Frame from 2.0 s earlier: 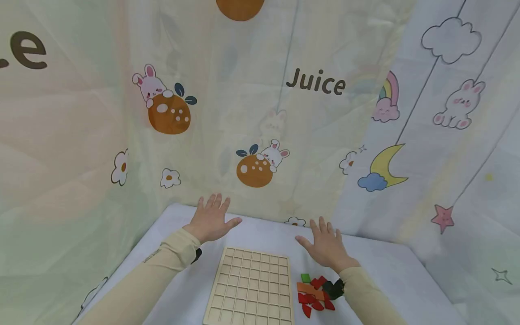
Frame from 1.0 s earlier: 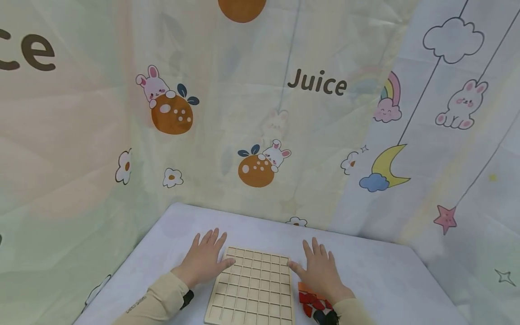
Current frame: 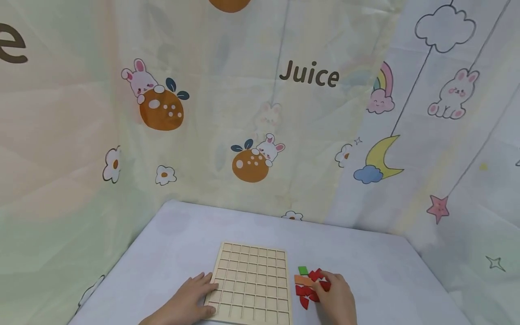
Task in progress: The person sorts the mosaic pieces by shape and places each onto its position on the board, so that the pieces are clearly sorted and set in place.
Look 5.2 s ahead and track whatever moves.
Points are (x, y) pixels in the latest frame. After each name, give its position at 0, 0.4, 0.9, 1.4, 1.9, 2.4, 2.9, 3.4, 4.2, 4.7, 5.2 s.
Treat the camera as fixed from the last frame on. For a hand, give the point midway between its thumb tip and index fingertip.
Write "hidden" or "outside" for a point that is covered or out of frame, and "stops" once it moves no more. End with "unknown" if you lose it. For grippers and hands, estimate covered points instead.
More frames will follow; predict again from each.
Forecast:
red square tile: (325, 285) (325, 285) (325, 286) (325, 286) (325, 285) (326, 284) (327, 284) (327, 283) (302, 282) (291, 282) (284, 283)
right hand: (320, 282) (330, 287) (332, 287) (330, 288) (333, 287) (328, 287) (328, 289) (328, 286) (303, 285) (291, 285) (283, 287)

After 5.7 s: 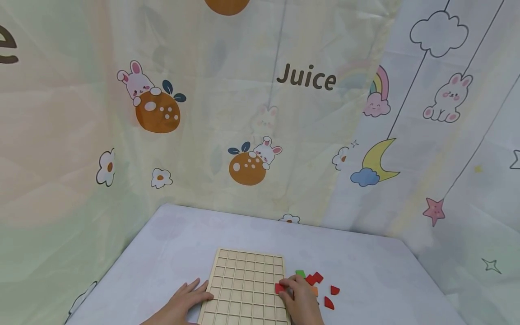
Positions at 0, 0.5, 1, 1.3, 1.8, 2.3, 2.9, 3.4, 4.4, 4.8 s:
orange square tile: (315, 291) (315, 291) (315, 291) (315, 291) (315, 291) (315, 291) (314, 291) (313, 288) (291, 284) (280, 286)
right hand: (279, 291) (292, 286) (308, 284) (314, 286) (321, 290) (319, 293) (318, 294) (317, 291) (292, 287) (281, 289)

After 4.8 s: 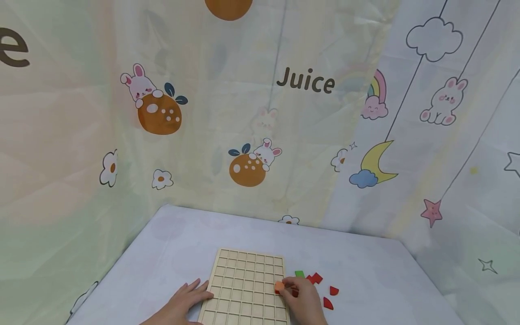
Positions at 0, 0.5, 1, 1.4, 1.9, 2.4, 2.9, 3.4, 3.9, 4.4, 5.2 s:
right hand: (281, 289) (274, 289) (271, 290) (270, 290) (289, 283) (303, 285) (308, 287) (311, 288) (316, 290) (315, 290) (298, 283)

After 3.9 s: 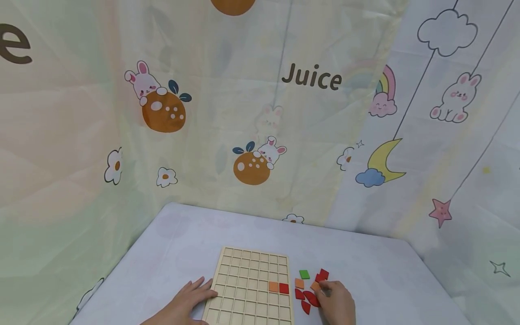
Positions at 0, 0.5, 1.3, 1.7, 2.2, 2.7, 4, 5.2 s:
orange square tile: (315, 286) (315, 287) (301, 282) (296, 281) (284, 282) (274, 281) (264, 283) (263, 285)
right hand: (320, 291) (320, 290) (302, 282) (296, 283) (284, 284) (274, 284) (264, 285) (266, 285)

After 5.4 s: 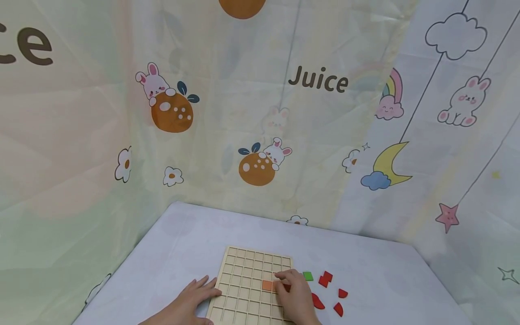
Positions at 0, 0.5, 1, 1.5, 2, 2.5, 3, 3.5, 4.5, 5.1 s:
orange square tile: (303, 285) (303, 285) (303, 285) (302, 284) (301, 285) (301, 284) (293, 280) (282, 281) (260, 282) (255, 283)
right hand: (276, 282) (297, 279) (307, 284) (307, 287) (306, 288) (304, 285) (294, 281) (282, 285) (259, 284) (256, 285)

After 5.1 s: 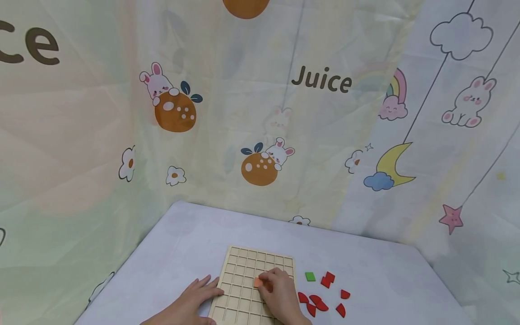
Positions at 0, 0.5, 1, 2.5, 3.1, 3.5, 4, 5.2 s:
green square tile: (310, 276) (310, 276) (310, 276) (310, 276) (309, 276) (298, 270) (282, 270) (256, 280)
right hand: (259, 284) (259, 286) (271, 277) (315, 281) (314, 281) (304, 273) (284, 274) (257, 282)

